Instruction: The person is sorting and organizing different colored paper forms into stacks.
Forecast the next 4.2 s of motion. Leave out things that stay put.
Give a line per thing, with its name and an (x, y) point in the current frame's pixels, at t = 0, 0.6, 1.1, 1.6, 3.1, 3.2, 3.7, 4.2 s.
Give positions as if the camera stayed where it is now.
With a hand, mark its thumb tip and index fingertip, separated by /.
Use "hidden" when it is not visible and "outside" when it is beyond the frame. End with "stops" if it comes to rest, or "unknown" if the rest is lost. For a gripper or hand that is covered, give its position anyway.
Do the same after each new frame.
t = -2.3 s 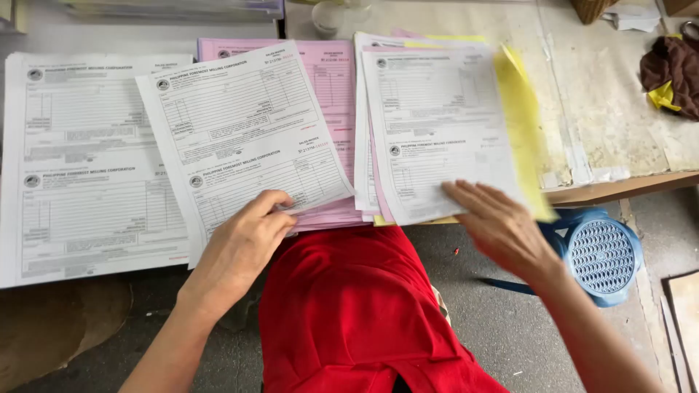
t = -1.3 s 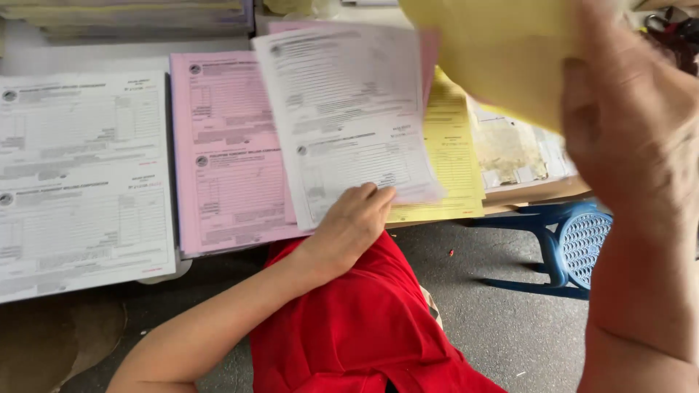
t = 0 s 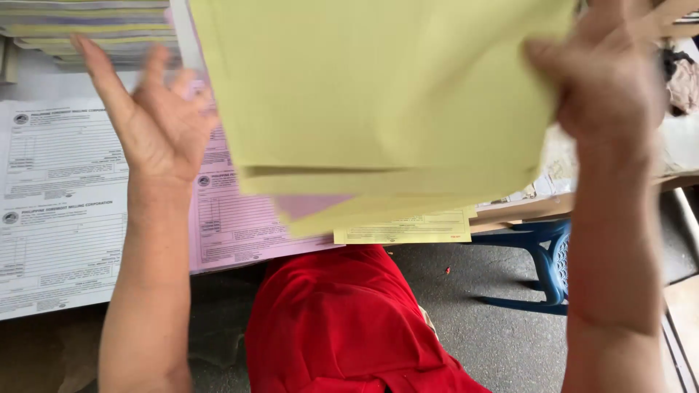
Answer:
bundle of white, pink and yellow forms: (382, 104) (350, 183) (344, 139) (332, 109) (510, 118) stops
left hand: (85, 76)/(143, 47) (292, 167)/(289, 145) (243, 180)/(182, 132) (195, 140)/(136, 101) outside outside (47, 300)/(26, 299) (85, 291)/(83, 274)
right hand: (534, 48)/outside (410, 165)/(406, 137) (453, 146)/(480, 114) (457, 124)/(493, 77) (195, 261)/(177, 235) (134, 316)/(113, 271) (93, 273)/(116, 261) (220, 194)/(185, 181)

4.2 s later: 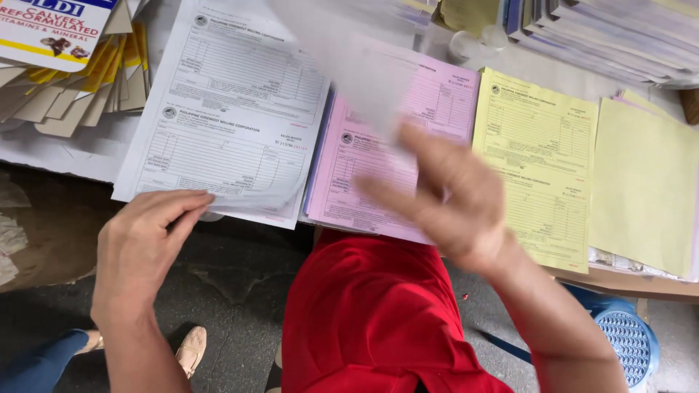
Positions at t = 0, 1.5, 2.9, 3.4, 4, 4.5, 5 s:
bundle of white, pink and yellow forms: (349, 60) (572, 164) (434, 117) (558, 168) (538, 181) (546, 112) (410, 146)
white invoice sheet: (229, 115) (249, 87) hidden hidden hidden hidden hidden
white invoice sheet: hidden hidden (247, 118) (239, 99) (226, 71) (386, 140) hidden
left hand: (205, 206)/(207, 189) (263, 190)/(269, 186) (220, 237)/(218, 179) unknown
right hand: (388, 169)/(378, 147) (540, 240)/(531, 241) (447, 162)/(469, 122) (572, 244)/(573, 244) (540, 256)/(544, 251) (530, 200)/(515, 177) (393, 217)/(398, 208)

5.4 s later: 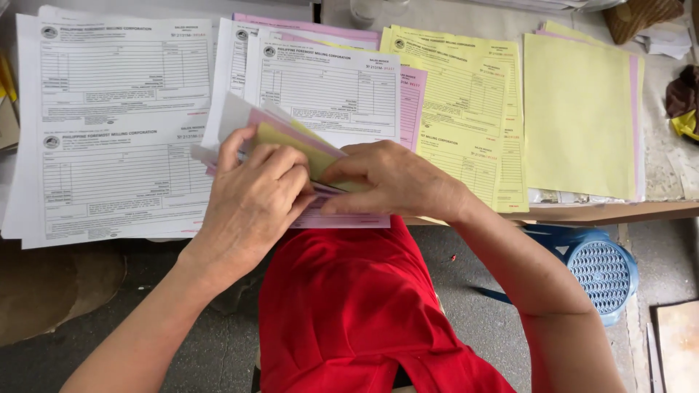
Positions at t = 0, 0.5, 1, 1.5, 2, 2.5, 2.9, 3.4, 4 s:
bundle of white, pink and yellow forms: (322, 122) (324, 112) (410, 52) (464, 100) (481, 106) (477, 113) (567, 90) (568, 89) (597, 8)
white invoice sheet: hidden hidden hidden hidden (124, 124) (74, 93) (248, 122) (265, 124) (343, 109)
pink invoice sheet: hidden hidden (304, 126) (304, 126) (304, 126) (304, 126) (304, 126) (304, 126) (295, 186)
left hand: (309, 194)/(302, 189) (355, 224)/(374, 194) (428, 222)/(424, 227) (365, 245)/(378, 228) (131, 243)/(124, 209) (63, 187)/(41, 176) (286, 225)/(298, 206) (287, 233)/(301, 211) (380, 201)/(422, 171)
right hand: (328, 205)/(327, 184) (349, 146)/(347, 139) (450, 20)/(450, 15) (461, 208)/(463, 179) (505, 168)/(504, 161) (508, 161)/(506, 153) (586, 131)/(654, 78) (619, 74)/(602, 57) (575, 62)/(563, 56)

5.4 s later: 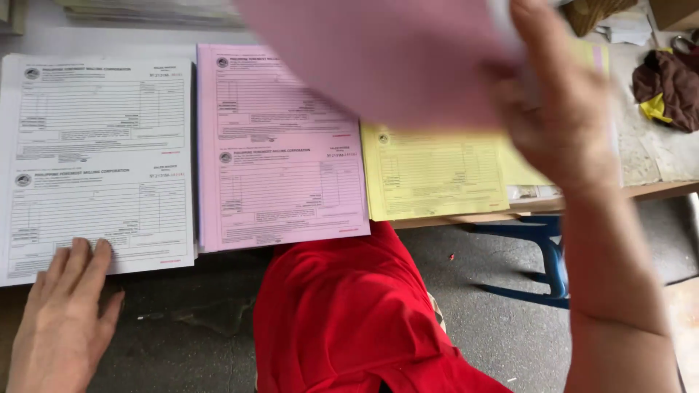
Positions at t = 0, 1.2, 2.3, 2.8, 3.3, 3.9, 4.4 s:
bundle of white, pink and yellow forms: (393, 60) (445, 128) (281, 46) (293, 145) (299, 140) (465, 81) (422, 126)
white invoice sheet: hidden (137, 179) (168, 181) hidden hidden (248, 143) (244, 132)
left hand: (119, 293)/(95, 243) (56, 265)/(52, 271) (141, 286)/(144, 244) unknown
right hand: (492, 92)/(506, 23) (469, 206)/(468, 195) (330, 132)/(300, 76) (322, 236)/(329, 233) (317, 178)/(326, 179) (480, 148)/(468, 117) (458, 205)/(455, 194)

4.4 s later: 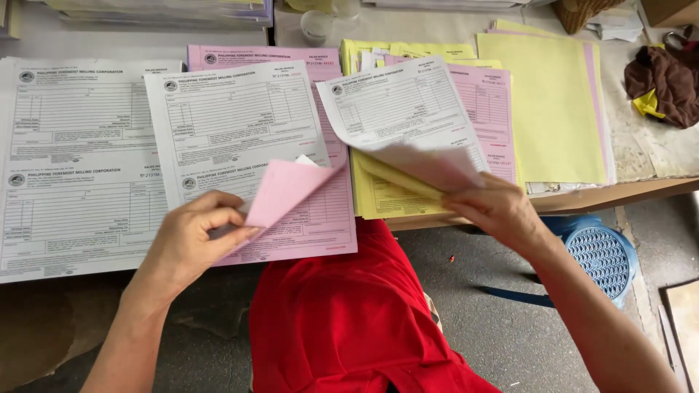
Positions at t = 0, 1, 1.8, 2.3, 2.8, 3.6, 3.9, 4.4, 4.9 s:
bundle of white, pink and yellow forms: (421, 126) (379, 127) (462, 57) (447, 57) (426, 46) (542, 90) stops
black face mask: hidden hidden hidden hidden hidden outside outside outside (345, 222)
left hand: (254, 238)/(249, 231) (401, 188)/(394, 181) (324, 64)/outside (345, 50)/outside (325, 34)/outside (126, 161)/(107, 129) (28, 198)/(11, 178) (267, 180)/(268, 151) (363, 284)/(355, 269)
right hand: (455, 209)/(453, 197) (442, 148)/(416, 140) (556, 75)/(591, 32) (527, 82)/(555, 54) (516, 56)/(543, 20) (605, 46)/(622, 21) outside outside (385, 299)/(384, 252)

